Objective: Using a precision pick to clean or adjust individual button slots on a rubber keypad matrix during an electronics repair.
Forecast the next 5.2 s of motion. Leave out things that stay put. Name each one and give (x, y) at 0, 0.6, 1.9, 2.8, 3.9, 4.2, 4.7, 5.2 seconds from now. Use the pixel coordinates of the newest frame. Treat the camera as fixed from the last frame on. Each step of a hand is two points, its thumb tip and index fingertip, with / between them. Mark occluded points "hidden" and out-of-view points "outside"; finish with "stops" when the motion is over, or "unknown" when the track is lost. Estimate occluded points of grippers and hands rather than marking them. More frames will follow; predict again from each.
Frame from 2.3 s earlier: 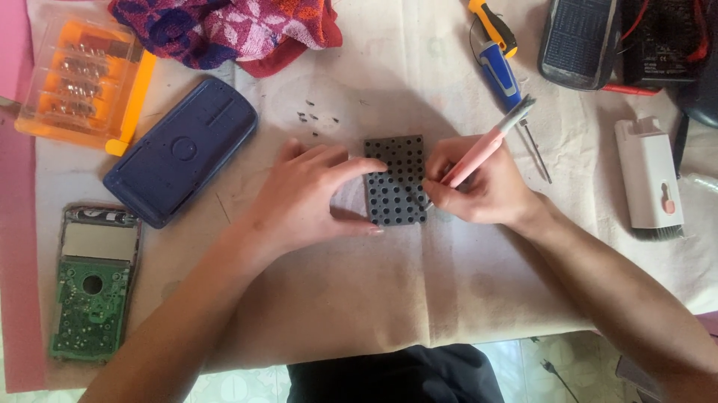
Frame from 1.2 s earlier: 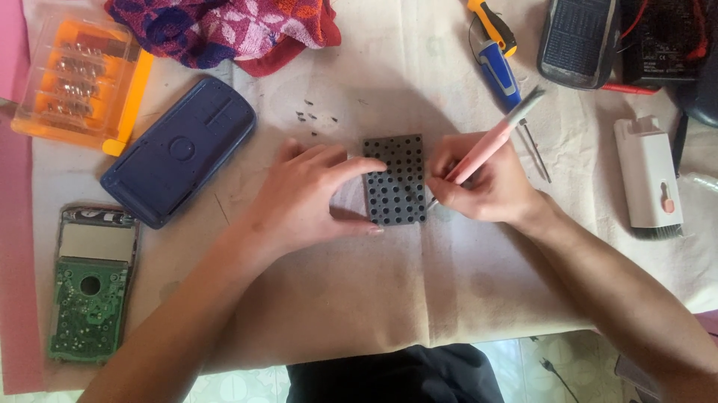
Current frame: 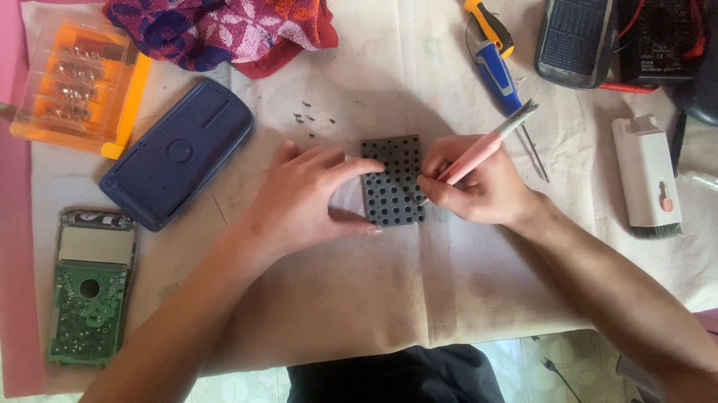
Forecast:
pink double-ended cleaning pick: (478, 153) (479, 156) (467, 164) (464, 168) (467, 169) (463, 170) (461, 172) (457, 179)
right hand: (419, 182)/(430, 190) (418, 195)/(430, 198) (415, 195)/(431, 202) (413, 199)/(430, 205) (407, 197)/(420, 200) (405, 199)/(418, 202) (406, 202)/(419, 207) (399, 205)/(409, 207)

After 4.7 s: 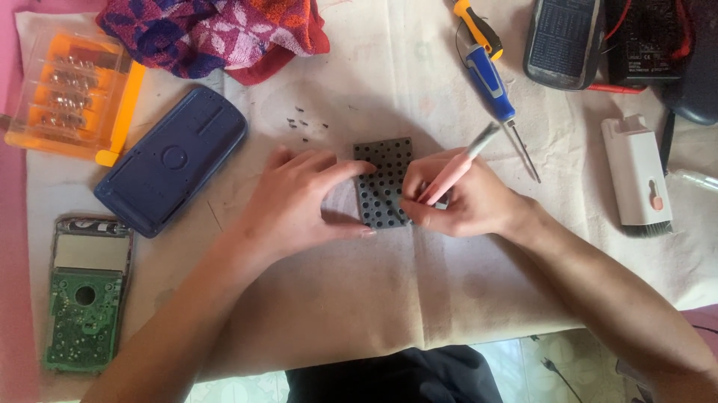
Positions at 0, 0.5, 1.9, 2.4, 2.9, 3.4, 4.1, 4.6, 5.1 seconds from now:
pink double-ended cleaning pick: (452, 174) (449, 180) (448, 180) (448, 177) (447, 177) (451, 182) (442, 190) (441, 186) (452, 183)
left hand: (371, 233)/(365, 170) (373, 235)/(364, 175) (374, 236)/(367, 171) (364, 230)/(362, 174) (365, 228)/(364, 214) (366, 227)/(365, 213) (366, 229)/(361, 215) (365, 231)/(363, 215) (356, 221)/(356, 213)
right hand: (398, 204)/(412, 209) (392, 207)/(402, 209) (392, 207)/(400, 209) (393, 208)/(403, 210) (394, 203)/(402, 207) (390, 208)/(401, 212) stops

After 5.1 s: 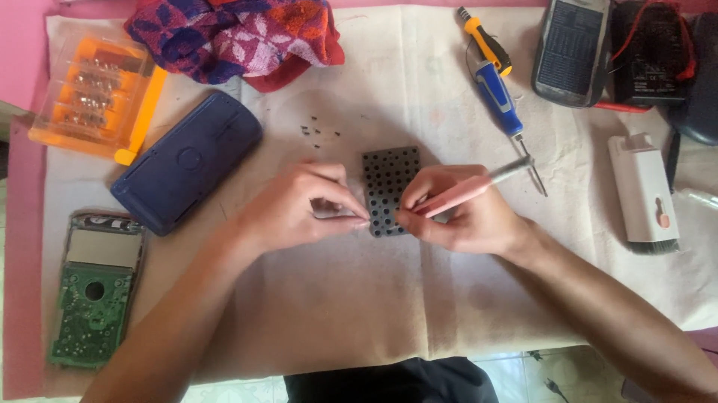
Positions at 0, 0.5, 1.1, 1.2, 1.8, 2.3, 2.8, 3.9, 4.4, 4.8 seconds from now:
pink double-ended cleaning pick: (460, 194) (444, 208) (480, 151) (487, 147) (496, 125) (527, 116) (463, 172) (445, 183) (457, 179) (458, 182)
gray rubber keypad membrane: (394, 191) (395, 191) (396, 192) (395, 192) (395, 188) (395, 208) (392, 223) stops
left hand: (364, 228)/(365, 220) (365, 228)/(352, 222) (367, 220)/(361, 219) (364, 207)/(333, 219) (393, 226)/(364, 229) (381, 237)/(361, 257) (358, 197)/(361, 173) (369, 210)/(363, 174) (369, 210)/(363, 178) (371, 218)/(364, 179)
right hand: (396, 218)/(406, 218) (384, 228)/(390, 227) (419, 185)/(408, 194) (424, 177)/(417, 177) (521, 104)/(465, 72) (528, 107)/(447, 107) (413, 184)/(397, 176) (387, 188)/(392, 179) (396, 182)/(402, 177) (399, 184)/(403, 176)

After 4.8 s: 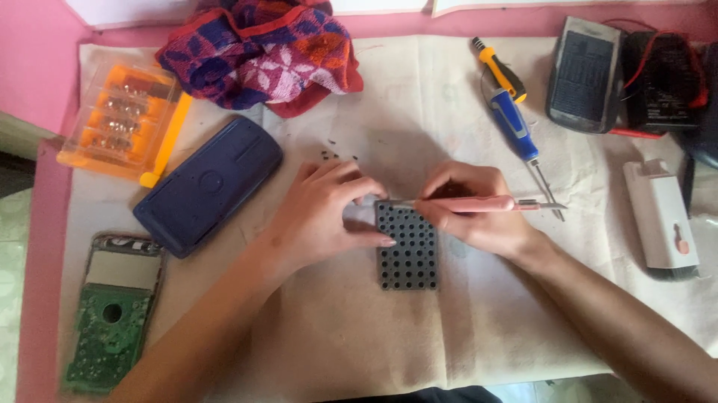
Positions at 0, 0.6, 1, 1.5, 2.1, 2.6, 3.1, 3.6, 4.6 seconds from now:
pink double-ended cleaning pick: (477, 205) (472, 207) (462, 215) (464, 208) (485, 195) (493, 193) (489, 197) (490, 202) (489, 196)
right hand: (416, 206)/(420, 198) (415, 214)/(421, 208) (404, 225)/(407, 214) (408, 221)/(411, 209) (425, 198)/(433, 195) (433, 193)/(440, 193) (431, 206)/(437, 206) (429, 207)/(432, 205) (431, 204)/(432, 193)

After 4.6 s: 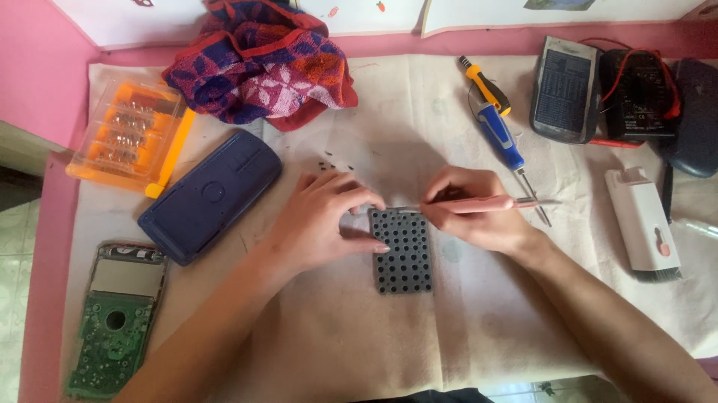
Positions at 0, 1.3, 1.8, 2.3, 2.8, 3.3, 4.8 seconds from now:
pink double-ended cleaning pick: (477, 205) (468, 213) (471, 209) (474, 207) (465, 209) (471, 206) (461, 215)
right hand: (423, 213)/(424, 203) (411, 223)/(410, 211) (418, 218)/(422, 215) (423, 215)/(426, 214) (415, 221)/(417, 218) (422, 216)/(421, 210) (409, 220)/(405, 206)

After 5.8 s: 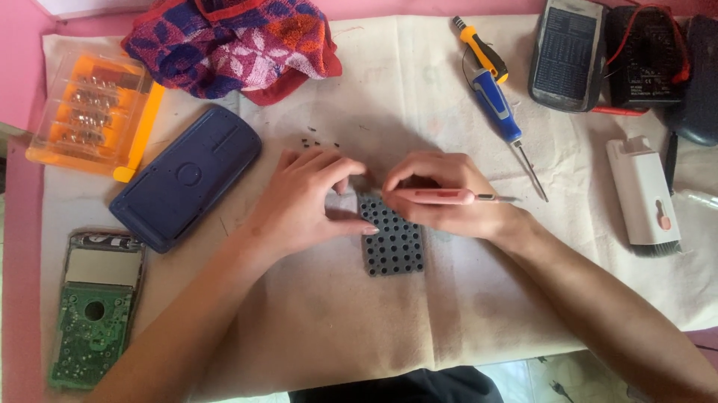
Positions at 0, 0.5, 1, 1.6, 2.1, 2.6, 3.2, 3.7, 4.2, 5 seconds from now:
pink double-ended cleaning pick: (440, 197) (433, 205) (434, 205) (451, 191) (453, 184) (449, 186) (450, 190) (439, 197) (436, 195) (458, 176)
right hand: (386, 207)/(380, 187) (384, 221)/(378, 204) (383, 219)/(379, 204) (392, 206)/(395, 195) (392, 199)/(395, 188) (394, 192)/(392, 180) (393, 208)/(394, 196) (385, 212)/(386, 198) (383, 206)/(380, 188) (404, 193)/(408, 186)

